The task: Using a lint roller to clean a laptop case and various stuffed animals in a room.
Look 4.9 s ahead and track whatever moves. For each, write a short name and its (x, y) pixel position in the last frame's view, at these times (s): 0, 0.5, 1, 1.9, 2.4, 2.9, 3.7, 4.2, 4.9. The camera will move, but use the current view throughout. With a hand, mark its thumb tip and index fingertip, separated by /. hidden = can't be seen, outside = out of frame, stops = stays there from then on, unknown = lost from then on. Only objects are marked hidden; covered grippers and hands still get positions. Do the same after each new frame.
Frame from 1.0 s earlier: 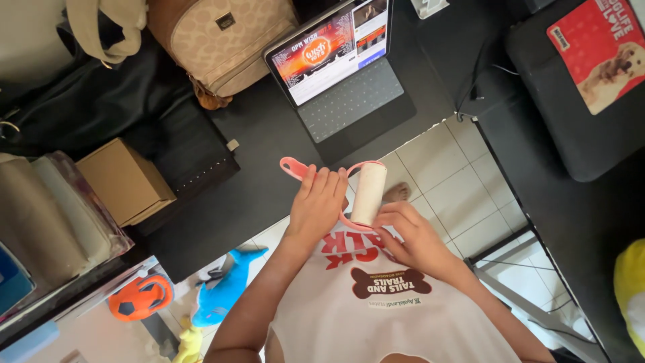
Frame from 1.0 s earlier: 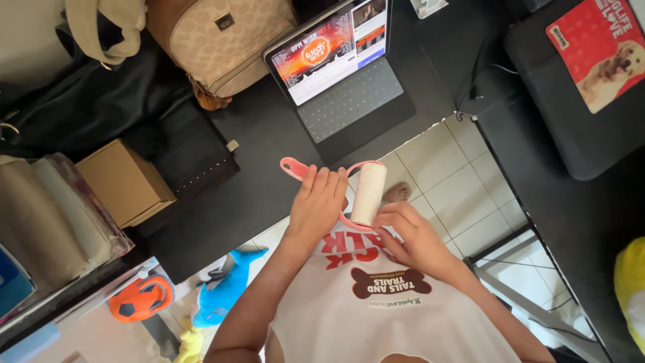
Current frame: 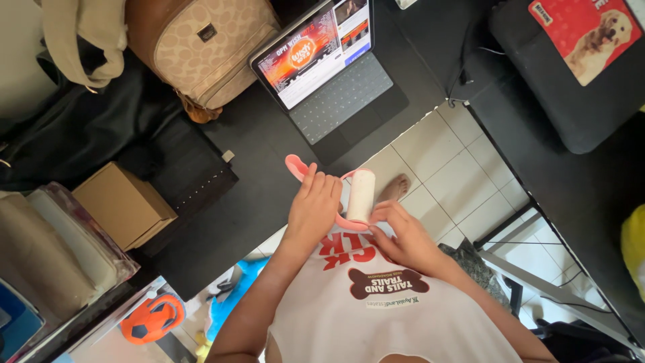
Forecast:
pink lint roller: (348, 197) (357, 203) (353, 199) (372, 189) (367, 169) (386, 178) (347, 192) (346, 185) (530, 150)
white lint roller sheet: hidden (391, 197) (371, 211) (378, 199) (424, 178) (404, 197) hidden hidden hidden
left hand: (334, 198)/(334, 182) (349, 222)/(343, 217) (352, 216)/(342, 216) (378, 214)/(363, 197) (367, 176)/(358, 175) (383, 188)/(379, 188) (345, 206)/(339, 196) (346, 199)/(345, 189) (472, 162)/(473, 169)
right hand: (371, 231)/(374, 222) (408, 194)/(403, 195) (404, 196)/(382, 192) (390, 195)/(395, 192) (450, 173)/(459, 168) (406, 203)/(413, 200) (370, 161)/(368, 164) (370, 150)/(382, 140) (542, 177)/(548, 159)

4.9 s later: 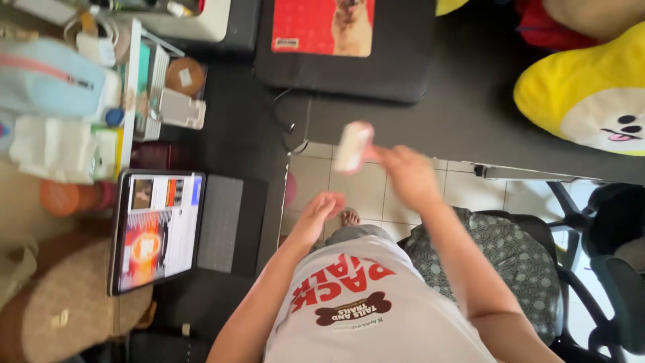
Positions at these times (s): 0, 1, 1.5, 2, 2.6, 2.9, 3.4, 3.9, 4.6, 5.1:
pink lint roller: (363, 150) (474, 98) (472, 95) (472, 95) (472, 95) (472, 95) (472, 95) (472, 95) (472, 95) (470, 106)
black laptop case with red dog mouse pad: (345, 40) (345, 40) (345, 40) (348, 47) (347, 78) (343, 116) stops
long thin white box: hidden outside outside outside outside outside outside outside (340, 61) (348, 125)
left hand: (329, 198)/(341, 195) (355, 102)/(358, 104) (365, 100)/(373, 107) (272, 64)/(254, 70) (281, 101)/(268, 106) (279, 140)/(262, 144) (320, 104)/(304, 85) outside (274, 67)/(257, 51) (383, 57)/(380, 36)
right hand: (386, 166)/(378, 149) (466, 117)/(478, 110) (373, 89)/(374, 54) (417, 49)/(431, 54) (419, 65)/(431, 72) (413, 112)/(423, 124) (388, 110)/(404, 86) (390, 14)/outside (403, 75)/(433, 40) (464, 125)/(477, 121)

